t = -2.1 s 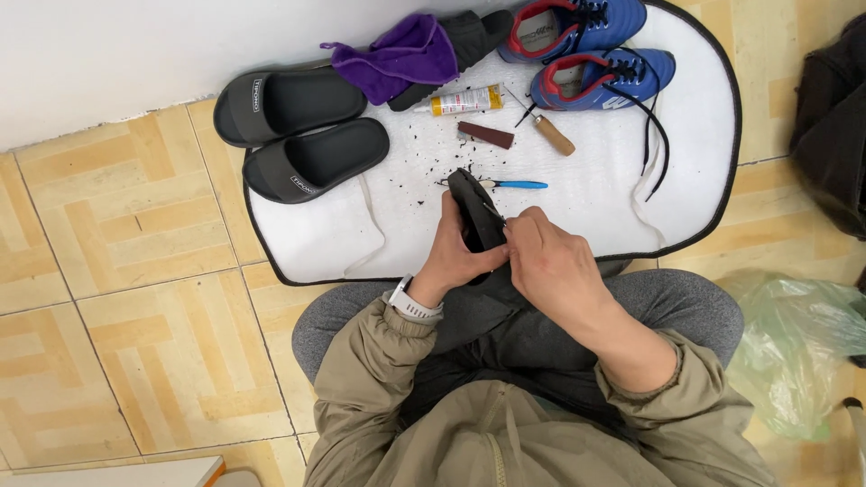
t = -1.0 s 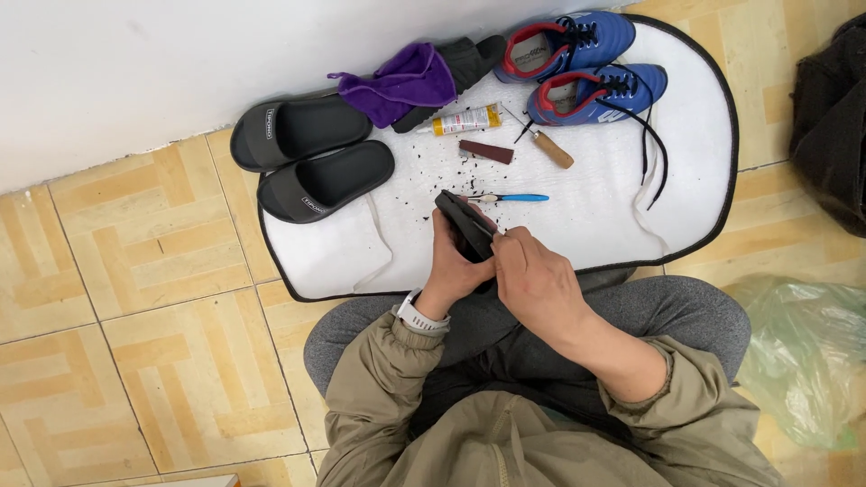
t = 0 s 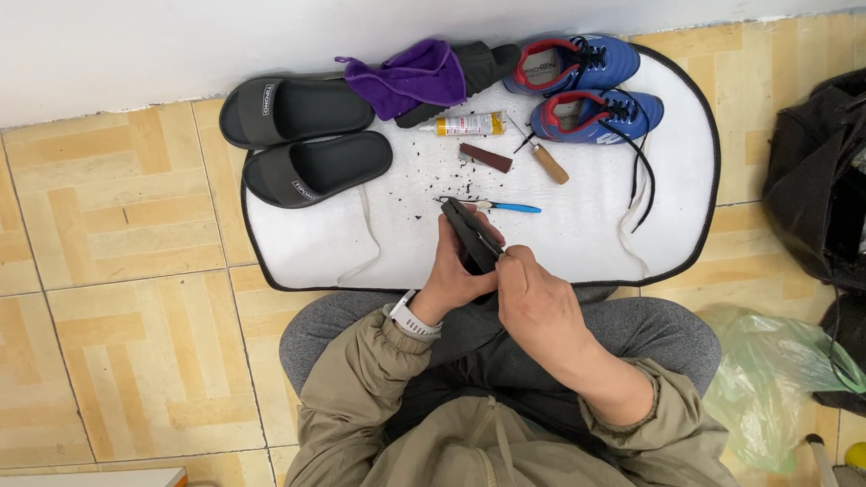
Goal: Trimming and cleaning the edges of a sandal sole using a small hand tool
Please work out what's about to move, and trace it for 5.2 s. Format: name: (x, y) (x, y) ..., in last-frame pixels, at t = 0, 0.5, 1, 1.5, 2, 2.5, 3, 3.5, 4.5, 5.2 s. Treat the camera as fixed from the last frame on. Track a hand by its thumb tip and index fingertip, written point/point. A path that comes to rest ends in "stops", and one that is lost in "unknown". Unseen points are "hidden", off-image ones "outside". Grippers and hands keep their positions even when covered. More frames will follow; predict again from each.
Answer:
black slide sandal: (471, 237) (477, 241) (474, 236) (481, 240) (473, 236) (478, 237) (470, 232) (472, 231) (479, 241) (490, 239)
left hand: (510, 272)/(473, 210) (513, 282)/(482, 213) (508, 276)/(476, 208) (514, 277)/(487, 217) (504, 268)/(473, 205) (504, 261)/(472, 206) (498, 256)/(460, 196) (504, 263)/(467, 201) (506, 270)/(477, 210) (518, 286)/(495, 223)
right hand: (494, 258)/(502, 264) (498, 249)/(507, 253) (502, 259)/(506, 263) (505, 249)/(511, 255) (504, 253)/(509, 254) (504, 249)/(513, 253) (503, 257)/(508, 252) (508, 252)/(510, 254) (505, 250)/(510, 258) (515, 242)/(518, 246)

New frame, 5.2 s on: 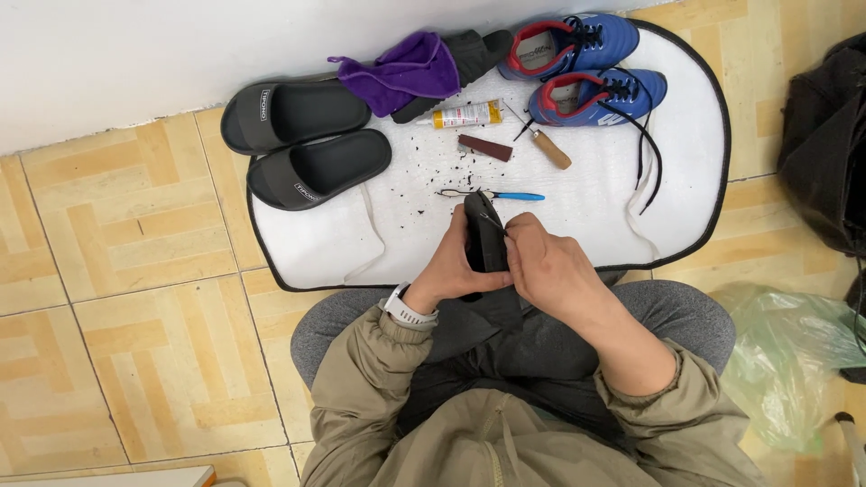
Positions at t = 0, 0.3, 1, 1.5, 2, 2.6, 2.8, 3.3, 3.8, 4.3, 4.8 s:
black slide sandal: (484, 233) (479, 230) (478, 231) (478, 233) (470, 221) (465, 222) (467, 223) (464, 216) (464, 215) (464, 216) (472, 223)
trimming tool with pale wooden handle: (521, 250) (525, 251) (521, 253) (538, 269) (529, 244) (520, 277) (518, 278) (519, 248) (515, 251) (512, 267) (541, 235)
left hand: (514, 278)/(489, 216) (514, 268)/(476, 210) (509, 264)/(474, 213) (503, 262)/(468, 199) (504, 240)/(455, 185) (491, 239)/(456, 192) (493, 237)/(455, 192) (492, 230)/(448, 189) (491, 229)/(448, 188) (492, 231)/(453, 192) (501, 238)/(461, 189)
right hand: (507, 235)/(511, 238) (509, 236)/(512, 238) (504, 235)/(509, 247) (517, 243)/(514, 260) (506, 229)/(508, 221) (501, 243)/(499, 264) (499, 244)/(497, 262) (497, 230)/(498, 235) (490, 235)/(497, 240) (491, 236)/(500, 255) (517, 220)/(514, 210)

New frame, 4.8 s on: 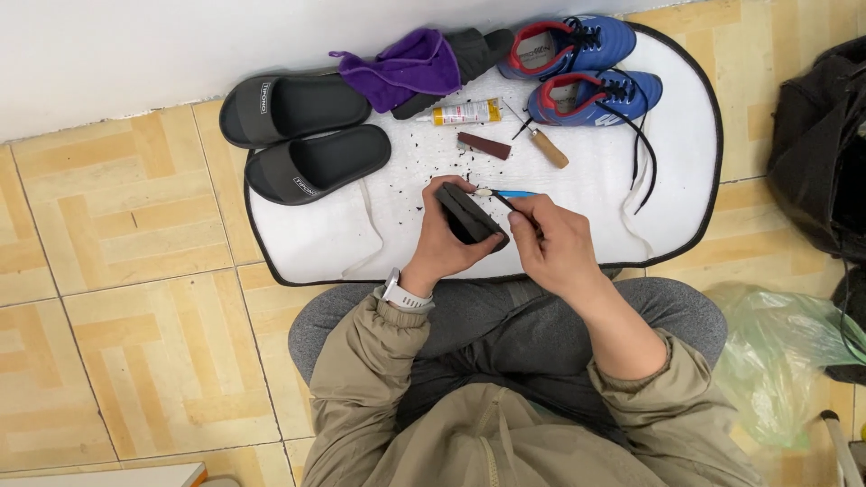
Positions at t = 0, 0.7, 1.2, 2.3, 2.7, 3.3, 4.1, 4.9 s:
trimming tool with pale wooden handle: (537, 229) (526, 254) (522, 256) (522, 257) (522, 259) (528, 248) (526, 248) (524, 254)
left hand: (497, 232)/(458, 183) (503, 243)/(461, 186) (502, 247)/(473, 194) (499, 245)/(459, 188) (503, 244)/(463, 191) (495, 241)/(457, 189) (499, 246)/(465, 190) (492, 232)/(453, 190)
right hand: (513, 213)/(511, 203) (501, 233)/(497, 229) (504, 234)/(496, 229) (499, 236)/(491, 232) (505, 234)/(498, 226) (501, 241)/(494, 243) (503, 226)/(502, 230) (504, 229)/(495, 228)

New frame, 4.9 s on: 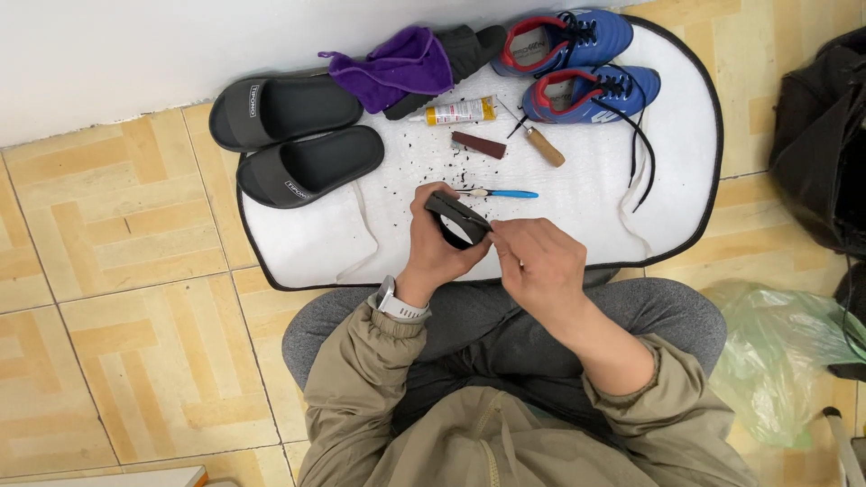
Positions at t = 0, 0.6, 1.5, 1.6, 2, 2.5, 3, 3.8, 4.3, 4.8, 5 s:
black slide sandal: (457, 219) (454, 207) (464, 219) (470, 221) (463, 220) (461, 200) (463, 205) (484, 218) (487, 208) (484, 212) (465, 196)
trimming tool with pale wooden handle: (520, 253) (511, 254) (523, 259) (522, 260) (513, 273) (539, 250) (531, 246) (540, 224) (546, 228) (549, 224) (557, 244)
left hand: (487, 229)/(445, 187) (491, 217)/(438, 174) (500, 244)/(456, 184) (505, 244)/(464, 188) (490, 237)/(453, 186) (490, 207)/(450, 160) (476, 208)/(447, 163) (508, 240)/(477, 176) (503, 230)/(475, 166) (493, 228)/(476, 167) (478, 206)/(473, 167)
right hand: (498, 227)/(489, 226) (498, 220)/(486, 236) (499, 231)/(498, 236) (498, 230)/(499, 232) (494, 248)/(492, 250) (511, 229)/(509, 226) (501, 223)/(501, 224) (512, 210)/(510, 197) (532, 200)/(519, 204) (523, 208)/(515, 221) (521, 235)/(526, 199)

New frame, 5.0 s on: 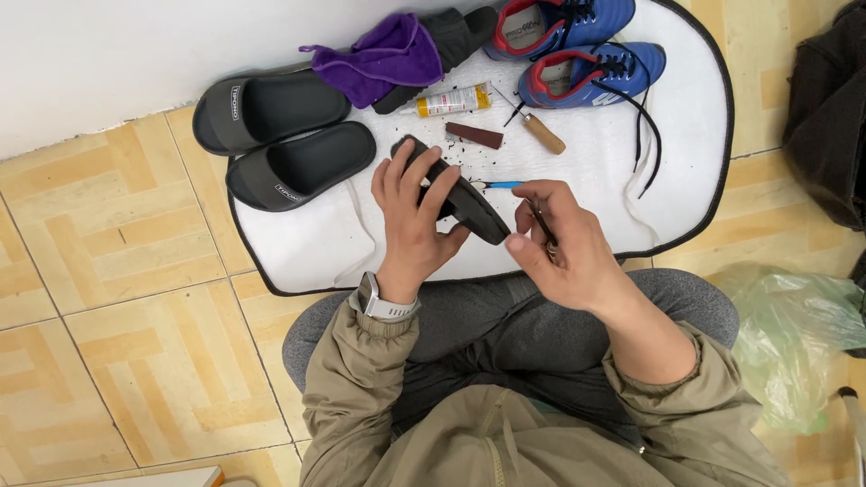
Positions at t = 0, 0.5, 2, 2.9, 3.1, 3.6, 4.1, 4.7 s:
black slide sandal: (456, 193) (426, 165) (398, 180) (384, 175) (388, 177) (384, 176) (393, 175) (392, 173)
trimming tool with pale wooden handle: (549, 239) (516, 243) (503, 266) (491, 255) (488, 255) (492, 256) (487, 253) (497, 257)
left hand: (471, 203)/(461, 163) (407, 220)/(433, 166) (408, 196)/(433, 186) (387, 188)/(409, 180) (394, 193)/(419, 183) (386, 191)/(415, 185) (400, 192)/(423, 186) (406, 196)/(417, 180)
right hand: (512, 232)/(516, 194) (478, 223)/(499, 205) (476, 241)/(482, 233) (468, 235)/(463, 215) (473, 239)/(454, 200) (479, 246)/(458, 206) (478, 243)/(455, 201) (488, 242)/(468, 199)

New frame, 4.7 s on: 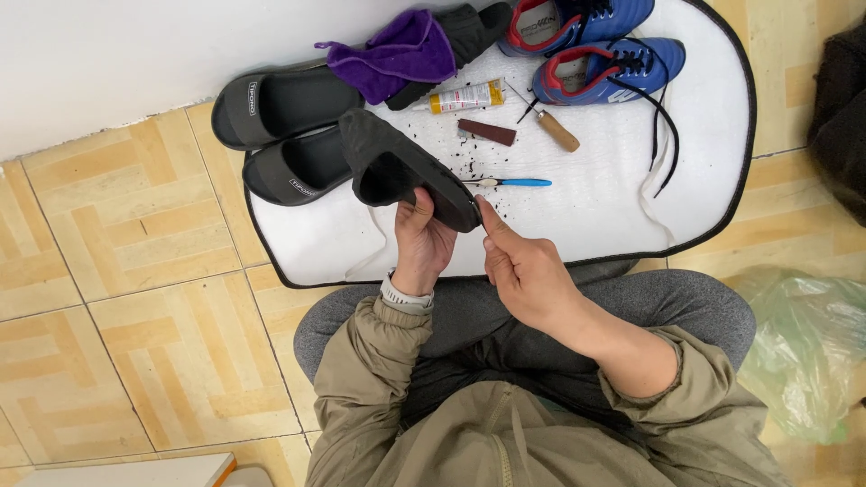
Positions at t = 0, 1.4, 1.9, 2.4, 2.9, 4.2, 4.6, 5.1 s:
black slide sandal: (403, 169) (389, 172) (400, 168) (388, 169) (384, 165) (397, 167) stops
trimming tool with pale wooden handle: (505, 257) (480, 273) (486, 274) (492, 270) (502, 288) (516, 269) (497, 288) (494, 285)
left hand: (417, 192)/(429, 177) (377, 185)/(426, 196) (404, 182)/(428, 200) (404, 185)/(415, 197) (404, 186)/(413, 198) (399, 196)/(436, 211) (393, 191)/(426, 172) (399, 196)/(432, 185)
right hand: (495, 242)/(476, 198) (473, 258)/(453, 214) (477, 257)/(467, 212) (483, 258)/(474, 213) (490, 253)/(464, 222) (509, 237)/(479, 206) (488, 273)/(465, 228) (484, 272)/(463, 224)

